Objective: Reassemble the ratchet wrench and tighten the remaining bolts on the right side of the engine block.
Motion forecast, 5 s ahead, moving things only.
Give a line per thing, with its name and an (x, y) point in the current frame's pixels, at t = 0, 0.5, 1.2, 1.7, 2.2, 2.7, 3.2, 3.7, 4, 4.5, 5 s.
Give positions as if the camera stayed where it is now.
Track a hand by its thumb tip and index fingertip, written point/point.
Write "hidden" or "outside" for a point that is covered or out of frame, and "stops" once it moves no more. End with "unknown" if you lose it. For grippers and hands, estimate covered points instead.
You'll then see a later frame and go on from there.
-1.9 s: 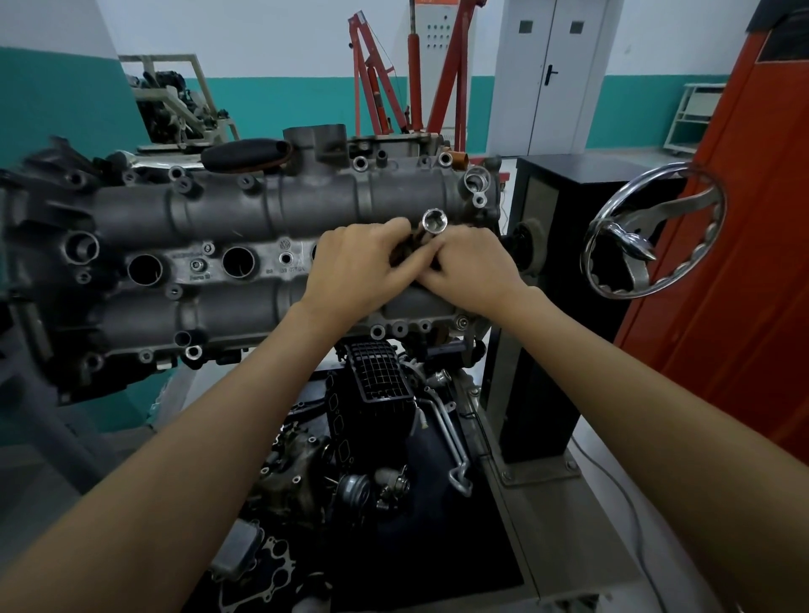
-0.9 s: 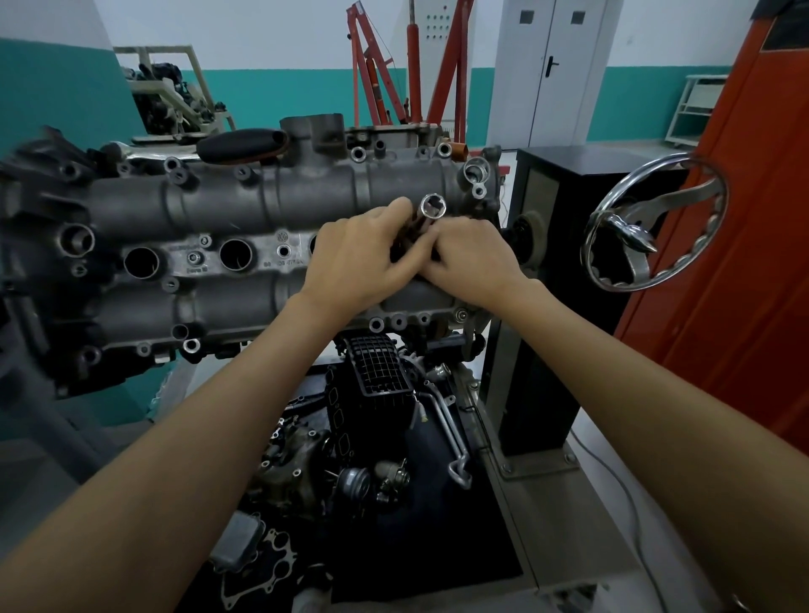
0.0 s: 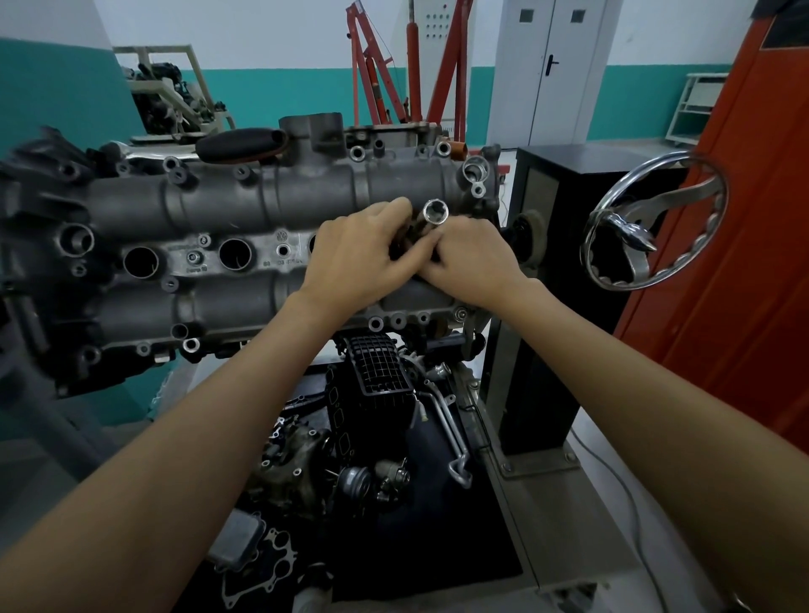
left hand: (435, 225)/(399, 233) (429, 226)/(404, 230) (435, 227)/(397, 246) (432, 222)/(395, 248) (434, 222)/(394, 243) (435, 226)/(398, 237) (427, 224)/(398, 235) (428, 223)/(390, 250) (426, 224)/(401, 233) (422, 227)/(399, 239) (432, 225)/(394, 241)
right hand: (406, 244)/(423, 253) (404, 246)/(419, 244) (402, 246)/(416, 251) (399, 249)/(415, 248) (402, 244)/(416, 252) (406, 244)/(416, 249) (400, 243)/(418, 236) (401, 243)/(417, 246) (402, 245)/(423, 244) (404, 244)/(423, 244) (404, 241)/(414, 245)

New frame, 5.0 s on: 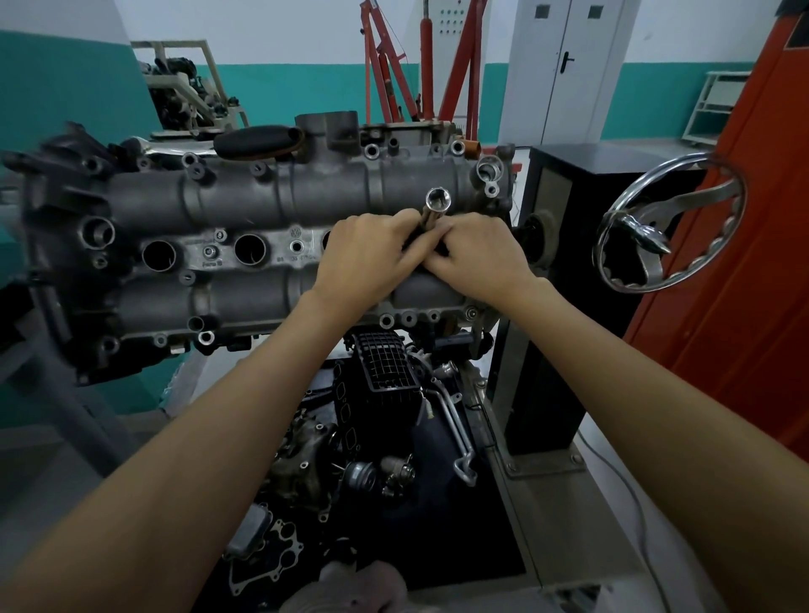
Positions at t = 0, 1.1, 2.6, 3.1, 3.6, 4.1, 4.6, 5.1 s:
chrome extension bar with socket: (432, 211) (433, 218) (434, 218) (434, 224) (439, 220) (442, 220) (435, 220) (441, 227)
right hand: (416, 239)/(425, 244) (424, 239)/(446, 259) (419, 246)/(435, 247) (419, 244)/(436, 242) (426, 241)/(434, 254) (423, 244)/(430, 250) (419, 245)/(436, 237) (424, 243)/(427, 242)

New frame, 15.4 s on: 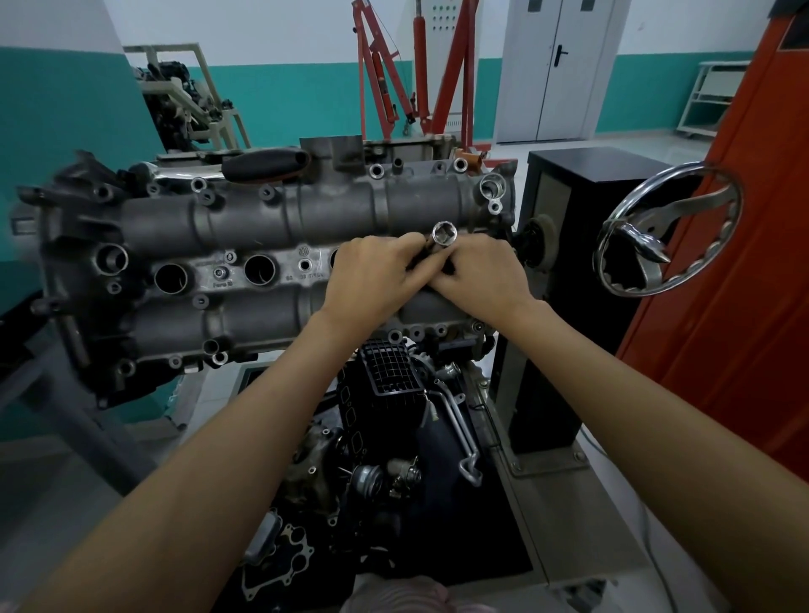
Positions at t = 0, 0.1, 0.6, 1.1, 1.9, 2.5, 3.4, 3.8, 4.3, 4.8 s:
left hand: (447, 241)/(409, 265) (450, 244)/(413, 263) (445, 244)/(414, 258) (444, 246)/(416, 251) (450, 244)/(418, 252) (448, 243)/(413, 262) (444, 241)/(411, 263) (441, 242)/(414, 258) (443, 243)/(414, 256) (442, 245)/(419, 250)
right hand: (422, 260)/(431, 265) (427, 258)/(434, 262) (426, 261)/(440, 267) (425, 258)/(441, 252) (423, 260)/(436, 261) (423, 258)/(437, 263) (421, 260)/(436, 260) (418, 256)/(437, 251) stops

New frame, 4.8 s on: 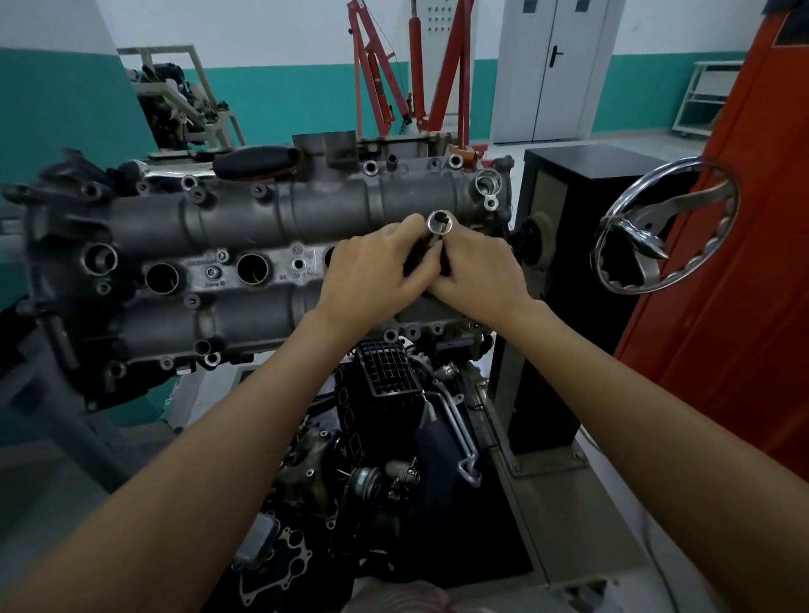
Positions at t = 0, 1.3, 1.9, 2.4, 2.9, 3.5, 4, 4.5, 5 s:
chrome extension bar with socket: (435, 233) (436, 235) (432, 229) (430, 233) (430, 234) (434, 224) (444, 200) (447, 288) (377, 353)
left hand: (437, 242)/(414, 247) (439, 244)/(413, 247) (439, 235)/(411, 248) (442, 235)/(410, 252) (440, 235)/(409, 254) (441, 217)/(407, 252) (446, 184)/(416, 233) (366, 252)/(367, 245) (287, 169)/(302, 213)
right hand: (417, 255)/(435, 249) (422, 258)/(439, 246) (414, 256)/(436, 261) (416, 254)/(430, 262) (417, 253)/(430, 266) (465, 237)/(445, 245) (410, 223)/(405, 227) (398, 235)/(398, 221) (268, 179)/(267, 225)

